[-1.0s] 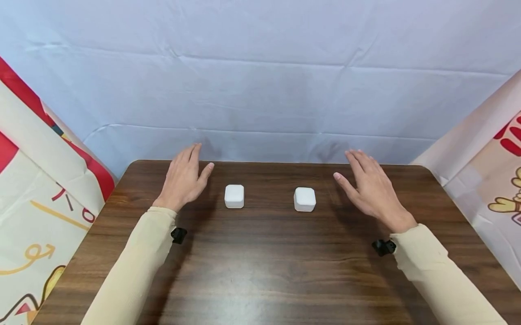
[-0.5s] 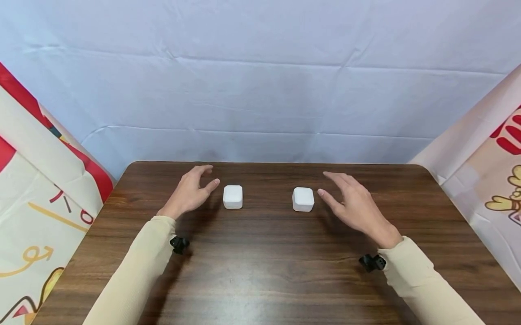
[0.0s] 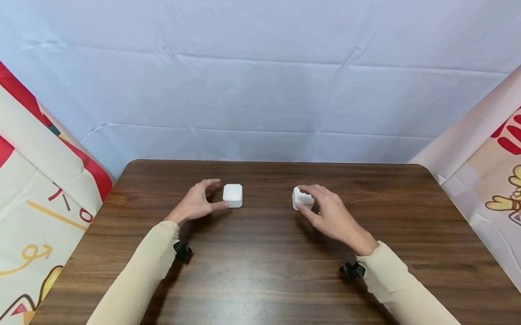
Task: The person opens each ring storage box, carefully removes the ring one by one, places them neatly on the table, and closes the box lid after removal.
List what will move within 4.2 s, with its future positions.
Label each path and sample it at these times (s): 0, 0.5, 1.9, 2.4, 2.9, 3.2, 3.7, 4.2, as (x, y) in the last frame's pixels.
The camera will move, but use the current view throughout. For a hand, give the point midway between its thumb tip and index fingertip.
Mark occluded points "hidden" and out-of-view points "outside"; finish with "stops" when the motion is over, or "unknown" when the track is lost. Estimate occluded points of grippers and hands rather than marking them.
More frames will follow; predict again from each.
left hand: (231, 192) (235, 196) (239, 200) stops
right hand: (303, 196) (279, 202) (243, 195) (240, 195) (240, 196) (241, 195) (241, 193) (241, 187)

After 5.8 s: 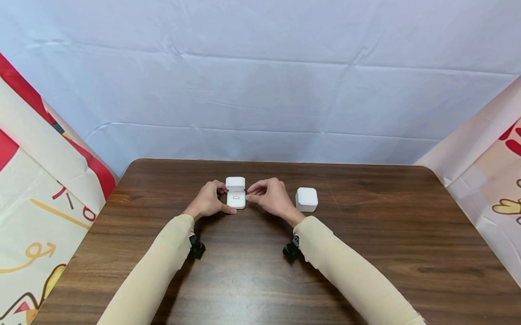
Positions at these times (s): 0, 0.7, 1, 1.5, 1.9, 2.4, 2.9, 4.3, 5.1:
silver ring: (236, 198) (236, 198) (236, 198) (236, 198) (236, 198) (238, 199) (243, 202) (238, 237) (238, 238)
right hand: (253, 195) (246, 198) (245, 198) (245, 198) (245, 198) (246, 198) (250, 203) (249, 235) (248, 235)

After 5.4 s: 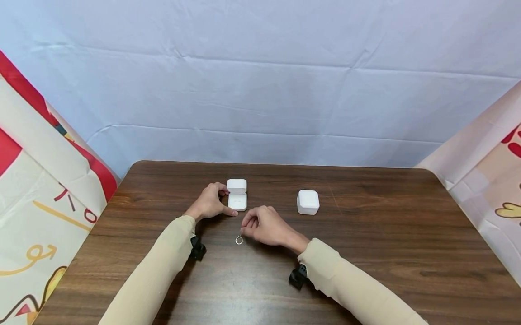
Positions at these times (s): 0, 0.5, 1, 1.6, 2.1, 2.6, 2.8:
right hand: (249, 230) (256, 210) (259, 191) (256, 180) (251, 181) stops

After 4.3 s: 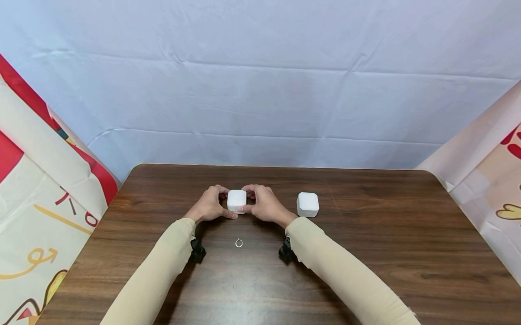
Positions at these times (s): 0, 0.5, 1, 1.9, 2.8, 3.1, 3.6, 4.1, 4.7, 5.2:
left hand: (241, 205) (240, 205) (243, 197) (290, 195) (314, 202) (314, 202) (314, 201) (313, 197) (310, 188) (304, 202)
right hand: (245, 199) (246, 198) (267, 195) (326, 198) (319, 207) stops

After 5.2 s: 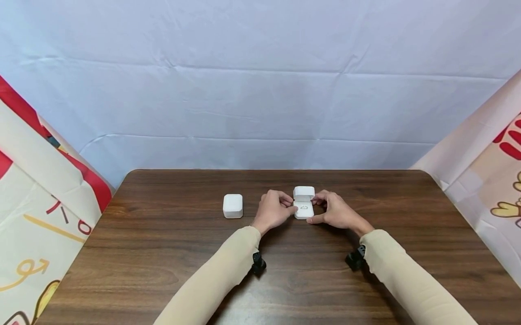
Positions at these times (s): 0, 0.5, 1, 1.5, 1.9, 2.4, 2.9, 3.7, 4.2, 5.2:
silver ring: (303, 208) (304, 208) (305, 208) (306, 216) (305, 238) stops
white ring box cushion insert: (304, 210) (304, 210) (304, 210) (307, 218) (305, 241) stops
left hand: (301, 205) (308, 207) (309, 208) (308, 216) (307, 238) (306, 240) (305, 238) (307, 239) (306, 240) (303, 236)

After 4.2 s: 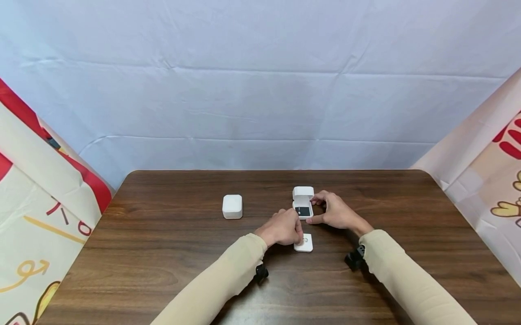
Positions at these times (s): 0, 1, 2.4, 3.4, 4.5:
silver ring: (304, 240) (304, 239) (288, 240) stops
white ring box cushion insert: (304, 243) (304, 242) (303, 242) (301, 208) (304, 210)
left hand: (306, 240) (303, 236) (291, 243) (303, 211) (300, 204)

